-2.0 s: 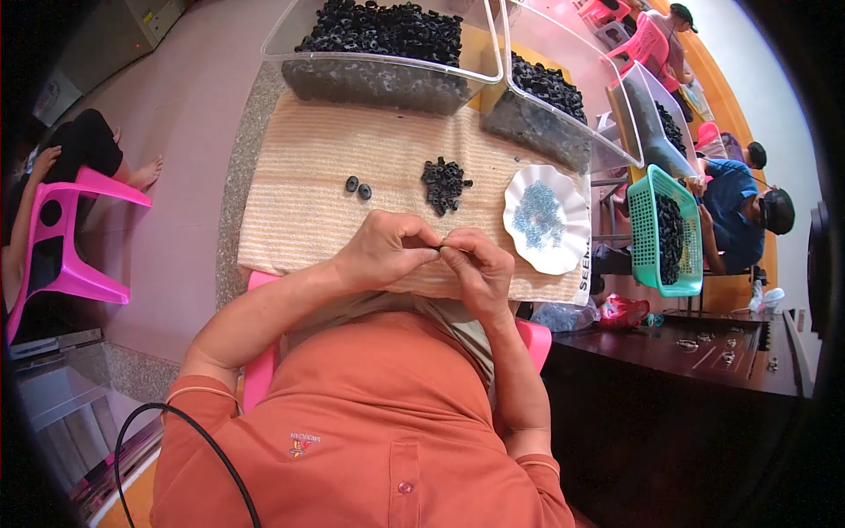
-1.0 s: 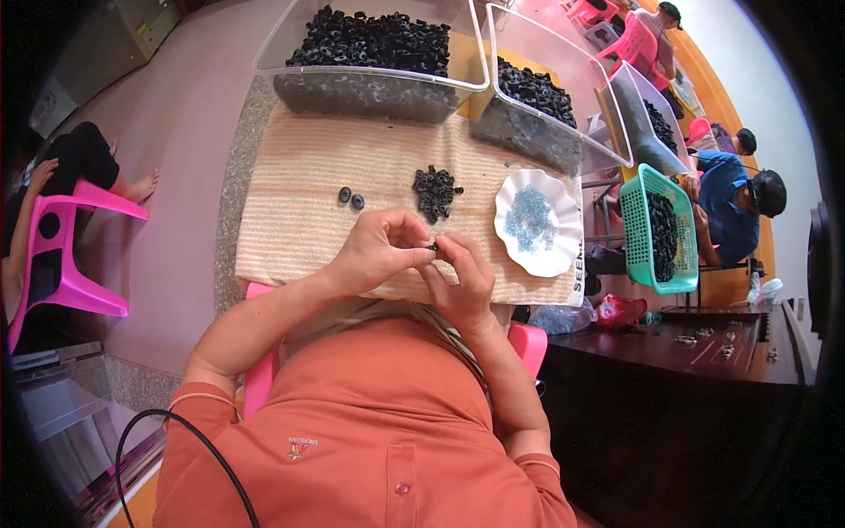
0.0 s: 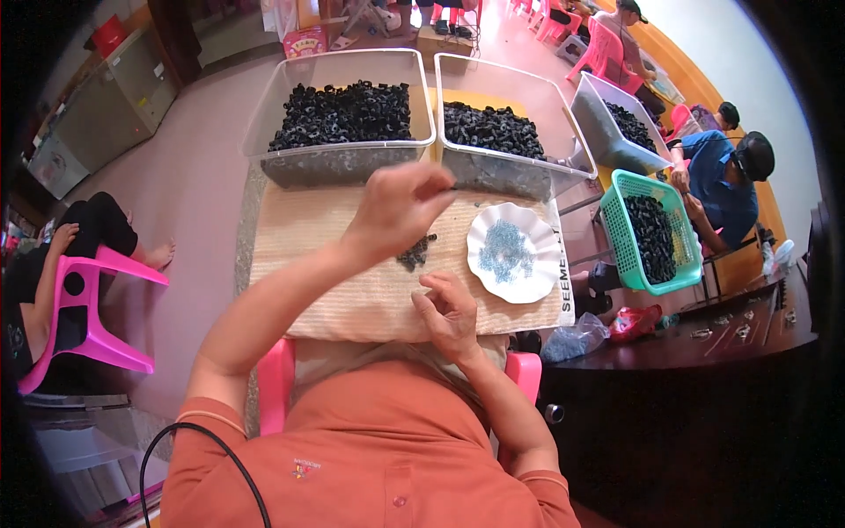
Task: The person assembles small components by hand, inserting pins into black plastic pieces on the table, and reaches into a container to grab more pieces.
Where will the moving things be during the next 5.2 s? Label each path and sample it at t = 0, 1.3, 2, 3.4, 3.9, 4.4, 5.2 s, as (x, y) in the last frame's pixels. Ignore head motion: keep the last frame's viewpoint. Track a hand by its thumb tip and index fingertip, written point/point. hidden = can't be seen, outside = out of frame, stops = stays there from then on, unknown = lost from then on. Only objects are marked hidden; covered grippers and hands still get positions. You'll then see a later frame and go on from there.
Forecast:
black oval plastic piece: hidden (343, 261) (381, 282) (384, 290) (383, 289) (407, 304) (410, 305)
left hand: (448, 196)/(445, 184) (343, 270)/(348, 256) (382, 287)/(384, 277) (390, 298)/(388, 287) (389, 296)/(391, 285) (412, 311)/(415, 300) (412, 314)/(418, 301)
right hand: (417, 297)/(421, 278) (412, 298)/(412, 291) (523, 283)/(525, 270) (525, 277)/(529, 272) (524, 275)/(530, 273) (459, 295)/(467, 295) (424, 311)/(427, 310)

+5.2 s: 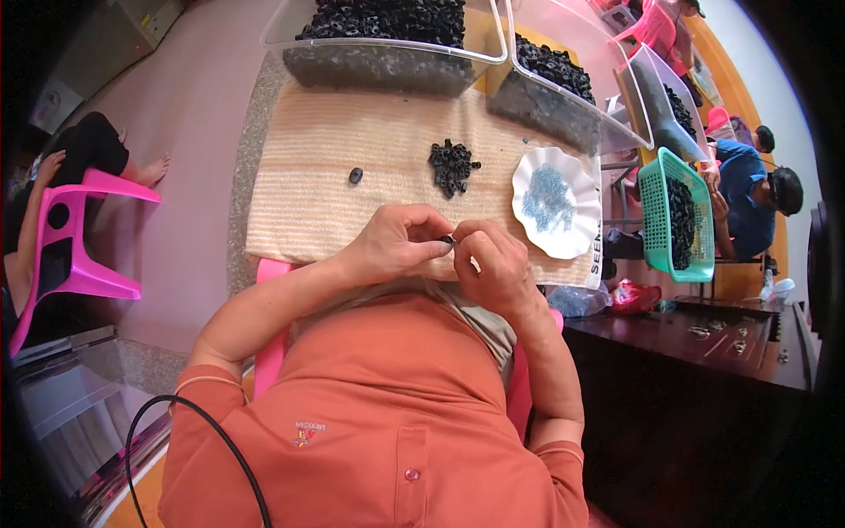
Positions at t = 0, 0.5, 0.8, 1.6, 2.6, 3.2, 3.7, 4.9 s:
left hand: (444, 249)/(452, 236) (440, 241)/(442, 226) stops
right hand: (459, 248)/(466, 249) (494, 182)/(491, 171) (482, 175)/(477, 161) (458, 224)/(456, 213) (447, 231)/(444, 224) (448, 232)/(450, 227) (447, 239)/(451, 233) (445, 234)/(443, 229)

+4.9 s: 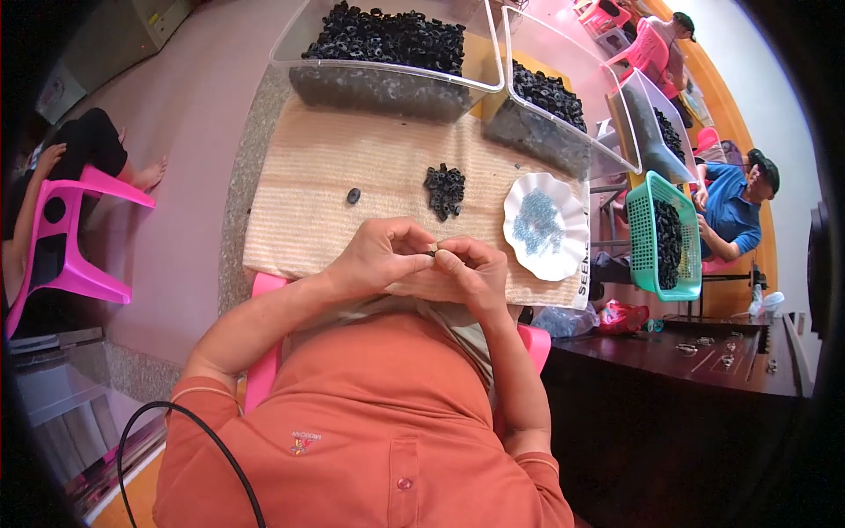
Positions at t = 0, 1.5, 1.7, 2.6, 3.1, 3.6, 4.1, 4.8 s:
black oval plastic piece: (430, 252) (542, 110) hidden hidden hidden hidden hidden hidden
black oval plastic piece: (353, 195) (353, 195) (353, 195) (373, 204) (400, 229) (410, 246) (412, 249) (411, 240)
left hand: (427, 261)/(430, 250) (539, 121)/(538, 104) (532, 77)/(532, 57) (376, 215)/(381, 199) (401, 239)/(405, 226) (414, 258)/(415, 244) (417, 261)/(418, 247) (413, 250)/(415, 238)
right hand: (438, 255)/(436, 250) (431, 253)/(440, 239) (428, 254)/(433, 240) (434, 251)/(436, 241) (499, 255)/(506, 246) (546, 255)/(549, 247) stops

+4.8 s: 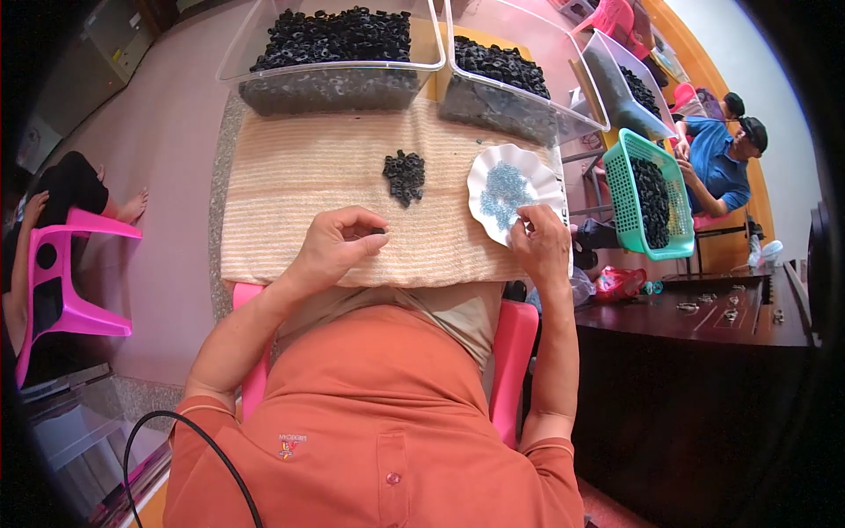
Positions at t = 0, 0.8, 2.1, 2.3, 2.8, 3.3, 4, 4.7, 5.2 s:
black oval plastic piece: (378, 231) (384, 233) hidden hidden (417, 237) (418, 239) (415, 240) (411, 233) (405, 227)
left hand: (382, 241)/(383, 228) (389, 242)/(391, 233) (423, 241)/(423, 236) (421, 238)/(422, 235) (406, 232)/(413, 222) (409, 237)/(412, 230) (409, 239)/(409, 235) (409, 238)/(416, 229) (407, 233)/(411, 224)
right hand: (522, 222)/(523, 213) (518, 222)/(525, 218) (433, 251)/(438, 238) (434, 245)/(441, 237) (429, 243)/(435, 239) (419, 250)/(428, 241) (425, 238)/(423, 224) (427, 204)/(425, 193) (439, 210)/(427, 192)

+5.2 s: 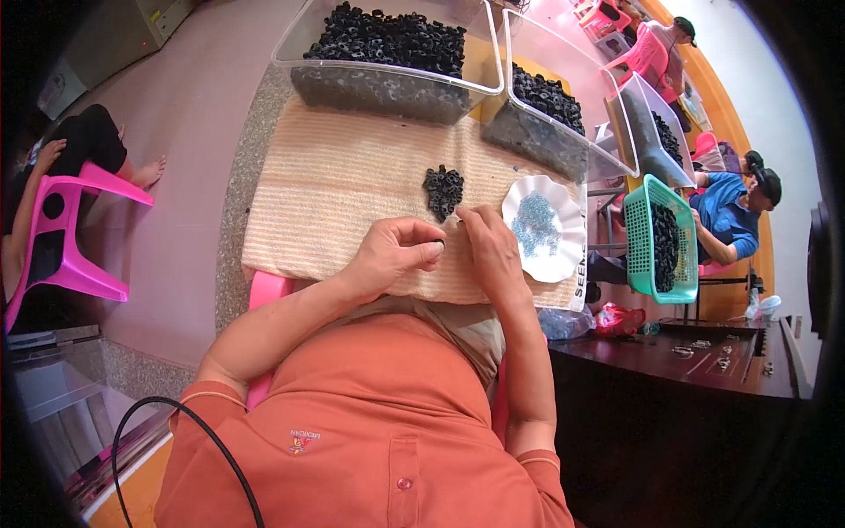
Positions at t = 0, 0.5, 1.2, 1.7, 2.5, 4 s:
right hand: (469, 229)/(460, 210) (464, 237)/(462, 227) (447, 249)/(446, 236) (455, 245)/(454, 230) (447, 249)/(450, 239) (445, 256)/(448, 251)

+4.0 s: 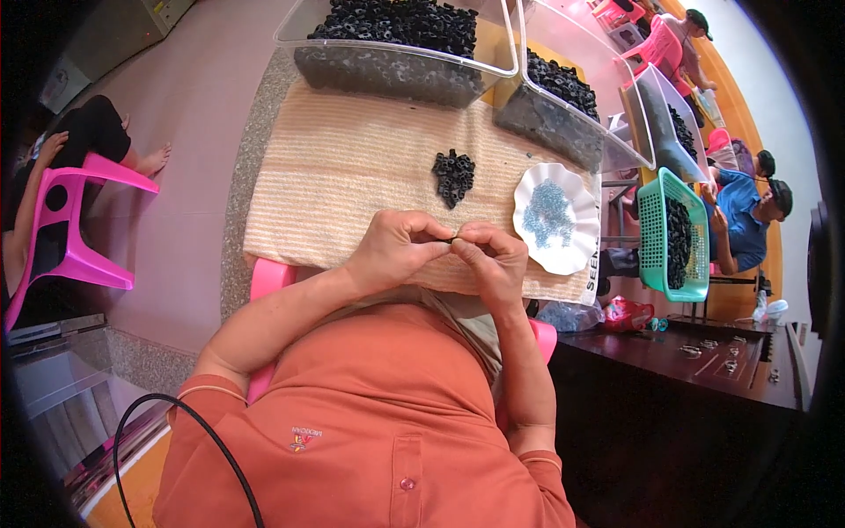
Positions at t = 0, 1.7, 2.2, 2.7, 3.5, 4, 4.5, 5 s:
black oval plastic piece: (449, 240) (448, 236) (455, 219) (557, 66) hidden hidden hidden hidden
left hand: (445, 247)/(447, 236) (445, 243)/(442, 233) (454, 227)/(451, 219) (555, 71)/(560, 58) (418, 63)/(421, 45) (408, 66)/(405, 45) (407, 75)/(410, 46) (397, 73)/(399, 43)
right hand: (454, 245)/(458, 239) (436, 249)/(451, 229) (441, 246)/(461, 216) (440, 243)/(454, 224) (442, 240)/(445, 231) (457, 230)/(470, 206) (461, 199)/(471, 177) (499, 108)/(509, 91)

